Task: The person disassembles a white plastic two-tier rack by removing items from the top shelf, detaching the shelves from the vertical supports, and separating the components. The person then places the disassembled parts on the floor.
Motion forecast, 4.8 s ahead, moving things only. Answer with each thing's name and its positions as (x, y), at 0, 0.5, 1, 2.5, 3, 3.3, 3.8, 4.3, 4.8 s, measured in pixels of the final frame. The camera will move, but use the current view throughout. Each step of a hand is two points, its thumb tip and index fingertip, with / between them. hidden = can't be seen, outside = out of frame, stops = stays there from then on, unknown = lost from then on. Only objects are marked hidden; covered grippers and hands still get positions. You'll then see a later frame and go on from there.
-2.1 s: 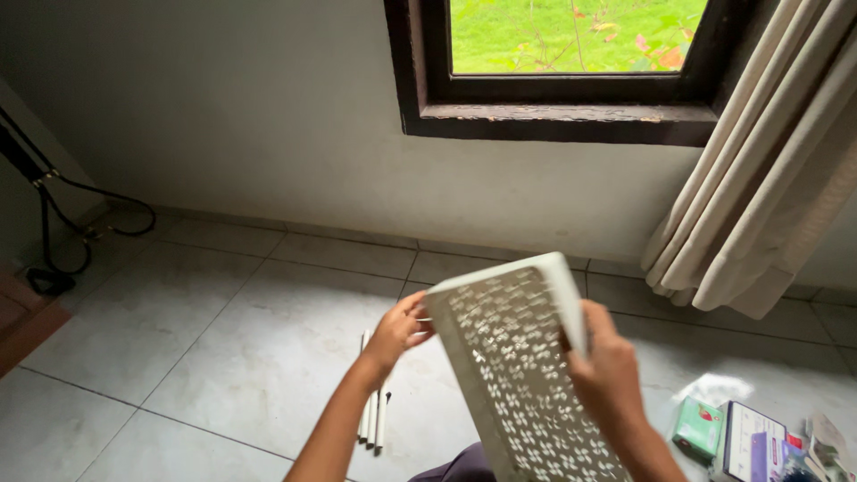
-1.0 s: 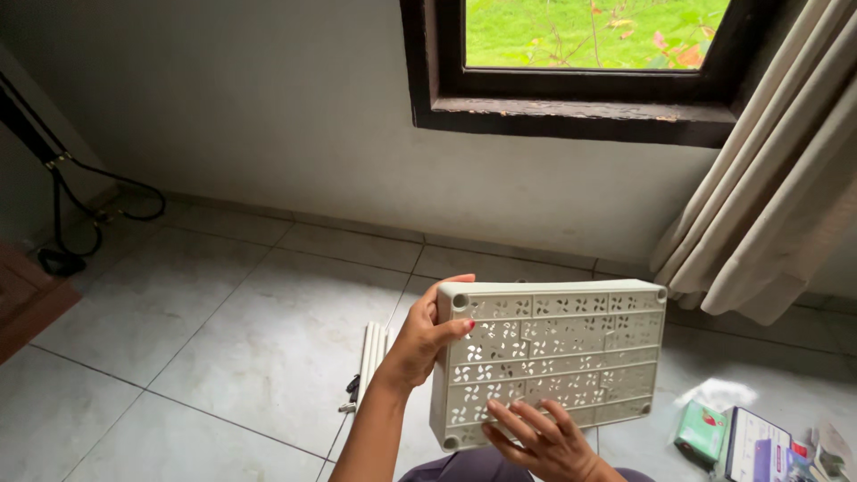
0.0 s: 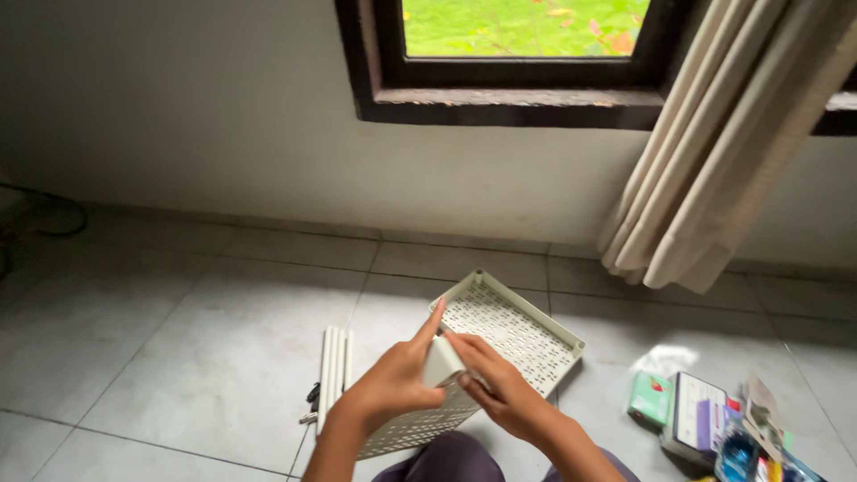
white perforated plastic tray: (422, 399) (427, 403) (406, 382) (407, 338) (512, 338) (524, 322) (519, 301) (544, 305) (544, 305)
white perforated plastic tray: (509, 339) (509, 339) (509, 339) (496, 314) (474, 288) (443, 304) (420, 315) (435, 309) (433, 285)
left hand: (436, 395)/(437, 298) (465, 404)/(457, 318) (459, 397)/(446, 367) (378, 396)/(366, 383) (471, 368)/(464, 363) (440, 356)/(432, 349) (401, 361)/(398, 348) (378, 355)/(372, 340) (357, 309)/(393, 309)
right hand: (457, 377)/(442, 336) (480, 387)/(468, 345) (484, 413)/(477, 360) (519, 386)/(515, 374) (503, 375)/(496, 367) (462, 391)/(456, 375) (533, 365)/(516, 341) (441, 380)/(421, 363) (520, 301)/(504, 296)

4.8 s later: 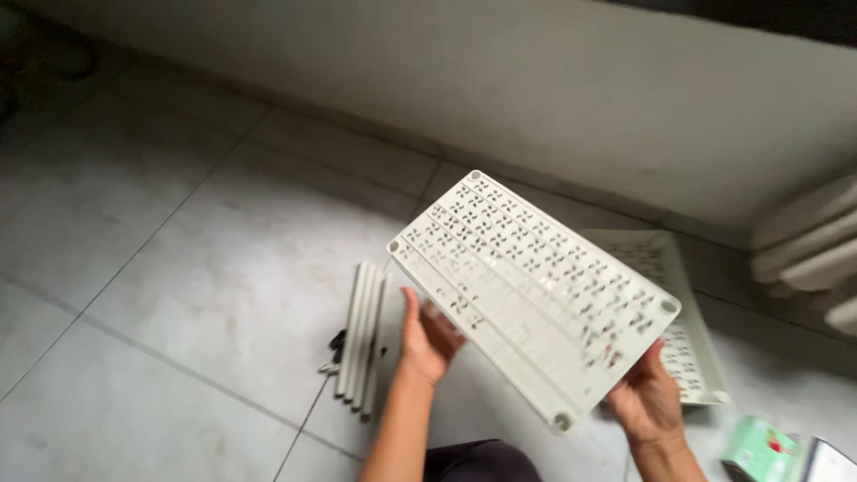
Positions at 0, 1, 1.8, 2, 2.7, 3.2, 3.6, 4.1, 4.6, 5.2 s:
white perforated plastic tray: (663, 315) (663, 315) (549, 332) (498, 340) (463, 309) (463, 265) (449, 268) stops
white perforated plastic tray: (533, 297) (519, 337) (404, 239) (459, 245) (684, 339) (612, 330) (583, 328) (572, 338) stops
white plastic support tube: (375, 348) (375, 348) (375, 348) (375, 348) (375, 348) (375, 348) (375, 348) (375, 348) (375, 348) (371, 326)
left hand: (402, 285)/(451, 287) (388, 351)/(423, 340) (392, 327)/(385, 305) (436, 337)/(427, 314) (563, 395)/(539, 328) (491, 330)/(487, 299) (532, 345)/(522, 319) (515, 353)/(521, 323) (350, 332)/(343, 325) (407, 367)/(406, 363)
right hand: (657, 338)/(627, 317) (660, 370)/(680, 385) (514, 418)/(509, 410) (489, 375)/(470, 375) (748, 403)/(750, 395) (683, 371)/(685, 355) (640, 375)/(638, 360) (576, 375)/(589, 332) (457, 378)/(443, 364) (420, 367)/(421, 354)

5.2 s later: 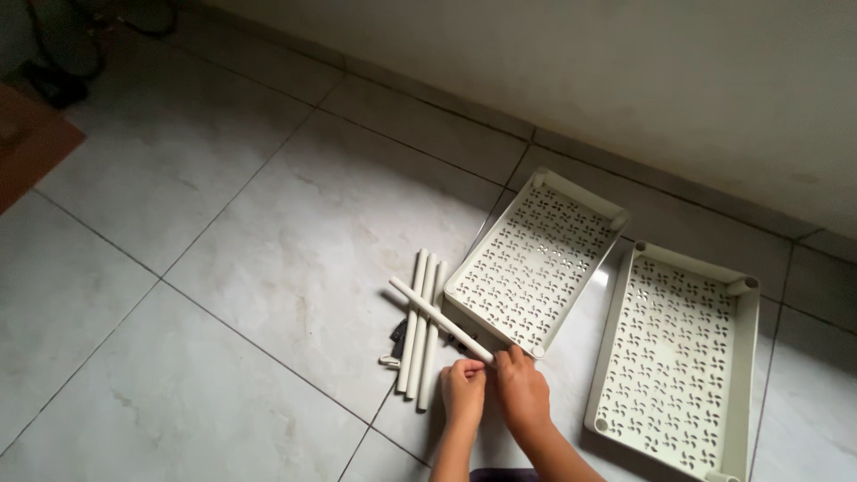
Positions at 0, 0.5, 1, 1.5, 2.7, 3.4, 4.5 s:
white plastic support tube: (443, 321) (585, 312) (847, 400) (816, 412) (769, 365) outside (844, 334)
left hand: (478, 370)/(477, 364) (490, 317)/(508, 289) outside (830, 383)/(812, 382) (790, 386)/(815, 370) (846, 426)/outside (825, 360)/(763, 293)
right hand: (497, 375)/(499, 361) (649, 394)/(638, 388) (835, 471)/(836, 450) outside (801, 444)/(770, 444) outside/(796, 395) outside/(798, 410)

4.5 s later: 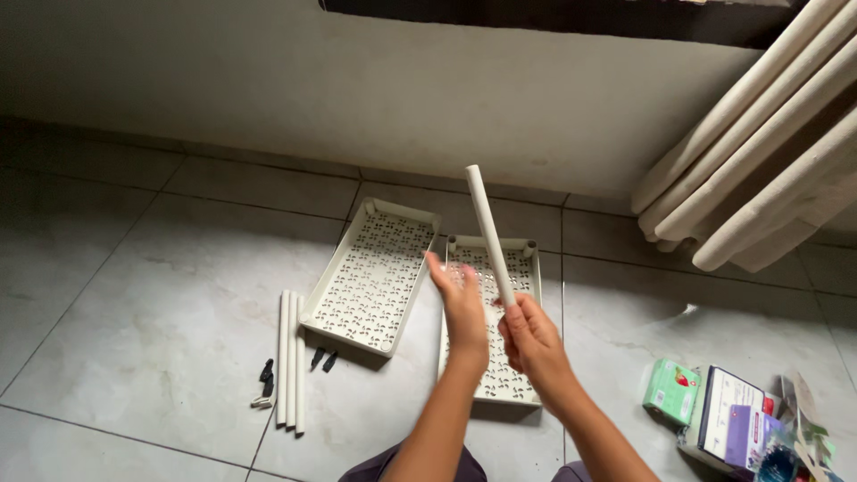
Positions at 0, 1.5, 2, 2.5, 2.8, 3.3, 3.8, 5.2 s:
white perforated plastic tray: (491, 321) (499, 302) (496, 301) (496, 301) (496, 301) (496, 301) (496, 301) (416, 321)
white plastic support tube: (494, 254) (499, 337) (464, 342) (458, 336) hidden hidden hidden (561, 346)
left hand: (476, 271)/(438, 241) (453, 373)/(453, 349) (433, 352)/(432, 330) (472, 341)/(472, 324) (481, 339)/(476, 306) (472, 321)/(452, 281) (475, 335)/(460, 282) (449, 309)/(438, 265)
right hand: (511, 309)/(495, 312) (513, 308)/(511, 318) (461, 342)/(462, 319) (443, 319)/(442, 271) (410, 289)/(425, 212) (398, 310)/(399, 244) (400, 303)/(408, 240) (601, 425)/(610, 416)

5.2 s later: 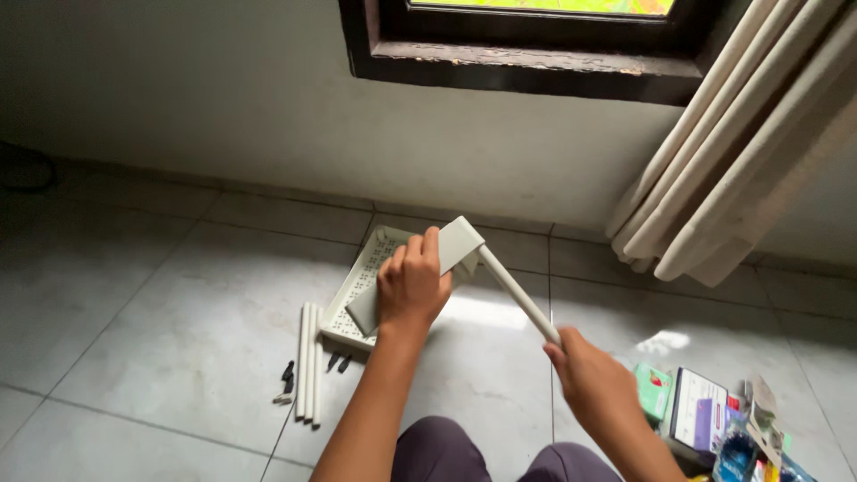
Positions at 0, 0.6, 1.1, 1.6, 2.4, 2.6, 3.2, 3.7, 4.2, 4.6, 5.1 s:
white perforated plastic tray: (415, 274) (431, 264) (448, 238) (482, 248) (454, 238) (451, 236) (441, 264) (457, 269) (505, 339) (501, 303) (512, 290)
white plastic support tube: (520, 297) (540, 363) (548, 332) (538, 360) (539, 309) (543, 301) (561, 313) (574, 374) (547, 327) (495, 282) (467, 294)
left hand: (439, 269)/(431, 236) (439, 258)/(445, 224) (462, 224)/(464, 199) (494, 244)/(460, 221) (470, 224)/(450, 204) (458, 222)/(457, 199) (453, 236)/(465, 203) (496, 254)/(498, 218) (468, 312)/(445, 302) (469, 330)/(444, 332) (476, 320)/(455, 300)
right hand: (548, 348)/(556, 347) (508, 307)/(515, 342) (508, 270)/(524, 287) (487, 286)/(502, 305) (481, 259)/(508, 278) (497, 243)/(503, 274) (515, 278)/(540, 291) (542, 285)/(540, 329) (551, 273)/(517, 296) (532, 249)/(517, 245) (467, 283)/(464, 278)

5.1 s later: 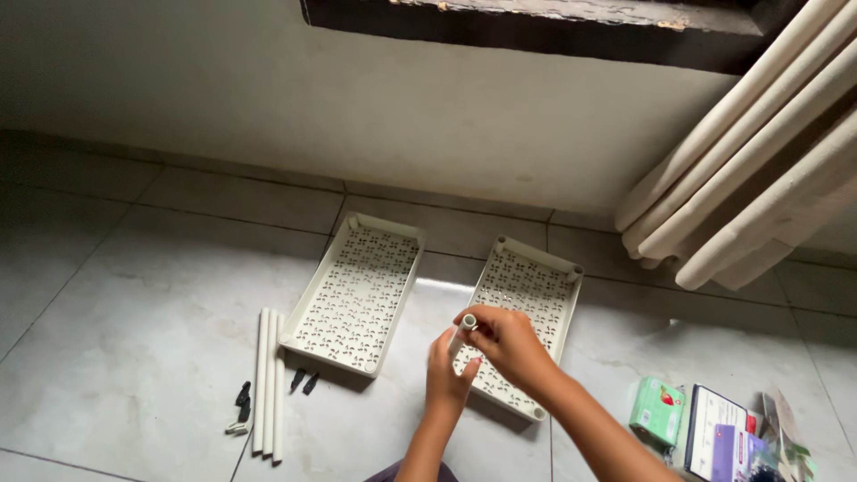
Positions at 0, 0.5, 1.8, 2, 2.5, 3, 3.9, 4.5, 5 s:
white perforated plastic tray: (522, 325) (522, 325) (522, 325) (522, 325) (522, 325) (522, 325) (522, 325) (452, 307) (420, 270)
white plastic support tube: (462, 336) hidden hidden hidden hidden hidden hidden (538, 321) (558, 325)
left hand: (472, 359)/(447, 334) (444, 330)/(452, 308) (461, 342)/(457, 315) (465, 352)/(469, 331) (461, 338)/(468, 322) (457, 337)/(463, 314) (467, 379)/(461, 364) (425, 308)/(393, 289) (419, 296)/(401, 261)
right hand: (463, 334)/(460, 325) (389, 349)/(405, 288) (390, 313)/(402, 254) (379, 295)/(394, 222) (378, 297)/(393, 224) (385, 317)/(391, 255) (459, 386)/(473, 369) (580, 363)/(585, 340) (610, 366)/(616, 399)

